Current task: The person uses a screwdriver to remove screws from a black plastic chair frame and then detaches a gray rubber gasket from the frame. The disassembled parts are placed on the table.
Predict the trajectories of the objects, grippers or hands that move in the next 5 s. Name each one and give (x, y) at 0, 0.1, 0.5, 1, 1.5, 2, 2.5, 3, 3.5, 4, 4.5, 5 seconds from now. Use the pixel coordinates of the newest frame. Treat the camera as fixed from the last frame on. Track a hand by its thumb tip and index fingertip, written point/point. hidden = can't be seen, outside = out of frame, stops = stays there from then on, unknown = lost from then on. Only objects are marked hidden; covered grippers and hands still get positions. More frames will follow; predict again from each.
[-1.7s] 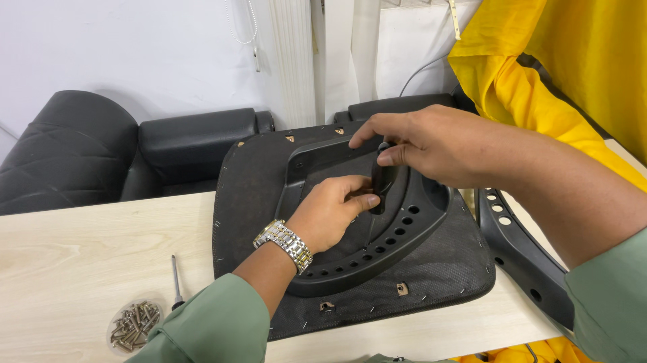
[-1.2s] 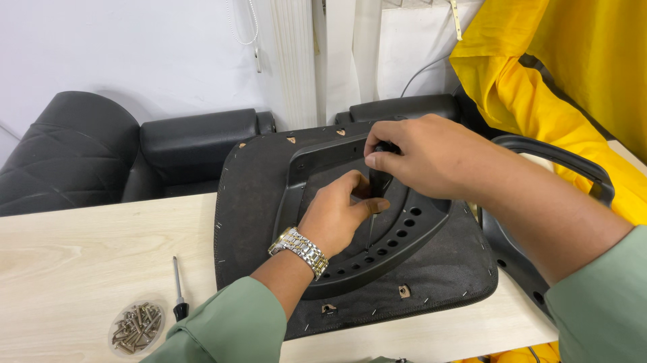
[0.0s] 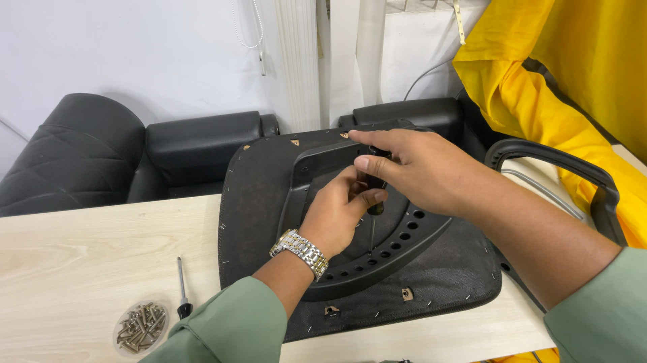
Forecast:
left hand: (381, 195)/(371, 189) (384, 192)/(363, 186) (389, 202)/(364, 185) (377, 189)/(380, 173) (393, 193)/(378, 175) (395, 193)/(369, 190) (385, 184)/(377, 173) (378, 179)/(378, 181) (371, 180)/(373, 176) (384, 239)/(362, 231) (388, 272)/(355, 254) (380, 265)/(359, 268)
right hand: (357, 164)/(352, 131) (367, 166)/(368, 129) (359, 166)/(374, 146) (377, 151)/(373, 143) (375, 152)/(368, 139) (366, 149)/(396, 122) (375, 153)/(383, 147) (370, 154)/(375, 141) (361, 155)/(373, 143) (374, 156)/(378, 134) (369, 158)/(382, 136) (372, 159)/(367, 143)

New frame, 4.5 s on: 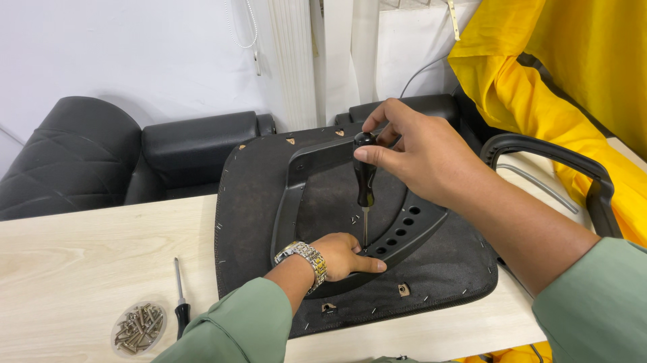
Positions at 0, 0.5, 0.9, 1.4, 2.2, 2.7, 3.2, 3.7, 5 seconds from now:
black-handled screwdriver: (365, 189) (378, 190) (388, 188) (410, 162) (416, 172) (418, 176) (402, 204) (403, 186) (393, 198)
black plastic armrest frame with holes: (379, 257) (379, 257) (379, 257) (379, 257) (379, 257) (379, 257) (379, 257) (385, 254) (299, 238)
small dark screw: (365, 249) (365, 249) (367, 245) hidden hidden (349, 217) stops
left hand: (385, 269)/(353, 252) (377, 263)/(356, 266) (367, 255)/(365, 247) (369, 251)/(360, 254) (366, 253)/(361, 254) (349, 214)/(342, 221) (342, 209)/(347, 212) (394, 274)/(378, 232) (357, 288)/(362, 241)
right hand: (362, 156)/(374, 134) (366, 157)/(360, 141) (384, 161)/(369, 137) (407, 133)/(392, 107) (412, 140)/(398, 117) (415, 147)/(402, 129) (387, 183)/(383, 175) (401, 183)/(399, 131) (389, 181)/(393, 166)

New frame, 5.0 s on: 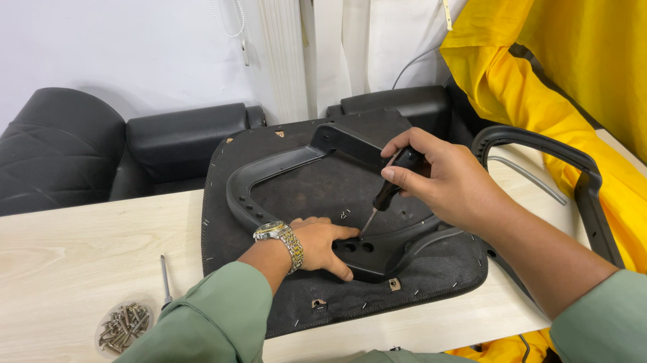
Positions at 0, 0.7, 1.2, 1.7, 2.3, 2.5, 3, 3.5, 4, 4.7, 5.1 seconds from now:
black plastic armrest frame with holes: (293, 233) (289, 232) (283, 230) (278, 230) (279, 230) (278, 231) (277, 230) (276, 229) stops
right hand: (384, 174)/(387, 160) (396, 177)/(395, 165) (406, 176)/(399, 167) (385, 173)/(391, 169) (398, 168)/(405, 164) (402, 177)/(389, 170) (381, 177)/(390, 163) (385, 183)/(394, 168) (384, 181)/(394, 163) (386, 181)/(398, 164) (386, 198)/(381, 183)

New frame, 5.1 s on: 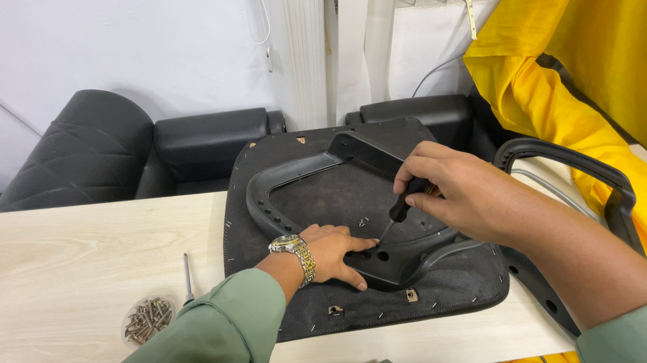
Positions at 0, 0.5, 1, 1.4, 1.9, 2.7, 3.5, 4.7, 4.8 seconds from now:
black-handled screwdriver: (401, 208) (408, 210) (404, 204) (402, 199) (409, 192) (400, 194) (405, 194) (402, 203) (399, 207)
black plastic armrest frame with holes: (292, 230) (294, 230) (285, 225) (290, 233) (290, 233) (290, 233) (290, 233) (304, 237) (303, 237)
left hand: (367, 294)/(372, 246) (367, 295)/(373, 246) (367, 290)/(373, 242) (396, 201)/(404, 197) (410, 210)/(399, 188) (408, 206)/(396, 196) (420, 211)/(396, 198) (401, 290)/(381, 248) (399, 282)/(376, 248)
right hand: (404, 206)/(400, 190) (386, 181)/(406, 176) (403, 192)/(390, 164) (406, 198)/(374, 141) (411, 170)/(417, 145) (386, 174)/(402, 152) (402, 162)/(394, 148) (394, 171)/(390, 162) (397, 173)/(382, 158)

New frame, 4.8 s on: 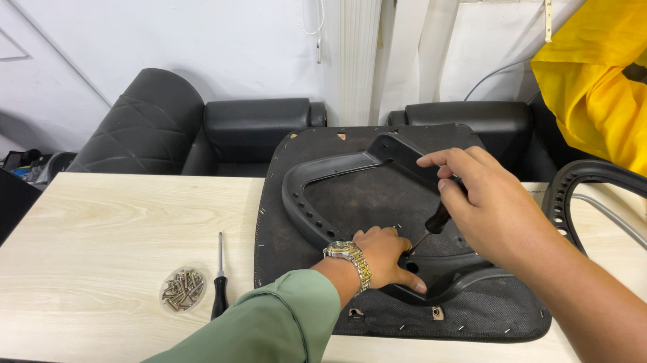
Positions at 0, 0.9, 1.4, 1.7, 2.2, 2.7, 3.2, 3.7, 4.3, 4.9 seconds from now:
black-handled screwdriver: (439, 218) (438, 218) (436, 216) (432, 219) (425, 218) (430, 225) (438, 222) (438, 218) (449, 213) (484, 207)
black plastic armrest frame with holes: (334, 236) (330, 241) (325, 244) (320, 250) (313, 254) (312, 254) (331, 249) stops
left hand: (426, 294)/(405, 254) (424, 284)/(403, 253) (423, 284)/(400, 256) (423, 284)/(399, 259) (421, 283)/(398, 260) (418, 282)/(397, 255) (406, 259)/(401, 252) (406, 256)/(403, 252) (408, 250)/(402, 248) (400, 256)/(407, 245)
right hand: (441, 182)/(426, 163) (445, 192)/(433, 170) (441, 188)/(421, 163) (440, 179)/(444, 163) (422, 185)/(433, 166) (424, 211)/(425, 182) (450, 221)/(442, 192) (442, 215)/(427, 180) (469, 214)/(456, 183) (499, 201)/(499, 173)

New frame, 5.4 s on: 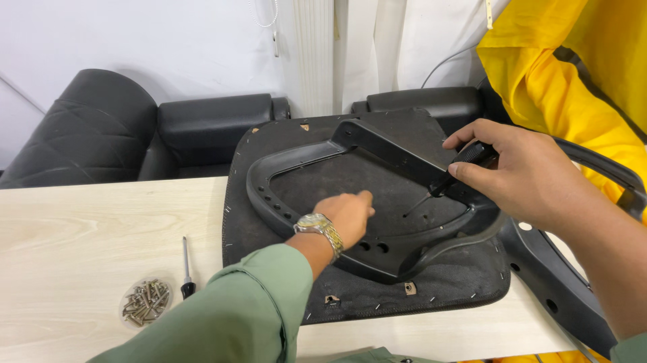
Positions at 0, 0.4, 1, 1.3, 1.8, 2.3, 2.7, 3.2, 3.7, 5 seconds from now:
black-handled screwdriver: (446, 179) (450, 187) (469, 169) (479, 170) (450, 181) (430, 190) (424, 202) (404, 210) (401, 214) (402, 217)
black plastic armrest frame with holes: (294, 223) (294, 223) (304, 236) (297, 229) (282, 191) (289, 194) (291, 194) (292, 192) (291, 192) (285, 189)
left hand: (373, 211)/(364, 212) (350, 200)/(354, 206) (436, 284)/(414, 230) (399, 291)/(404, 257) (359, 281)/(367, 251) (352, 264)/(376, 249) (385, 304)/(379, 254) (369, 283)/(368, 247) (371, 284)/(370, 248) (390, 230)/(395, 222)
right hand: (456, 174)/(455, 149) (449, 179)/(455, 156) (479, 156)/(486, 122) (491, 158)/(499, 107) (450, 170)/(462, 132) (428, 170)/(440, 142) (419, 187)/(429, 167) (402, 196)/(405, 172) (400, 202)/(400, 175) (408, 226)/(359, 155)

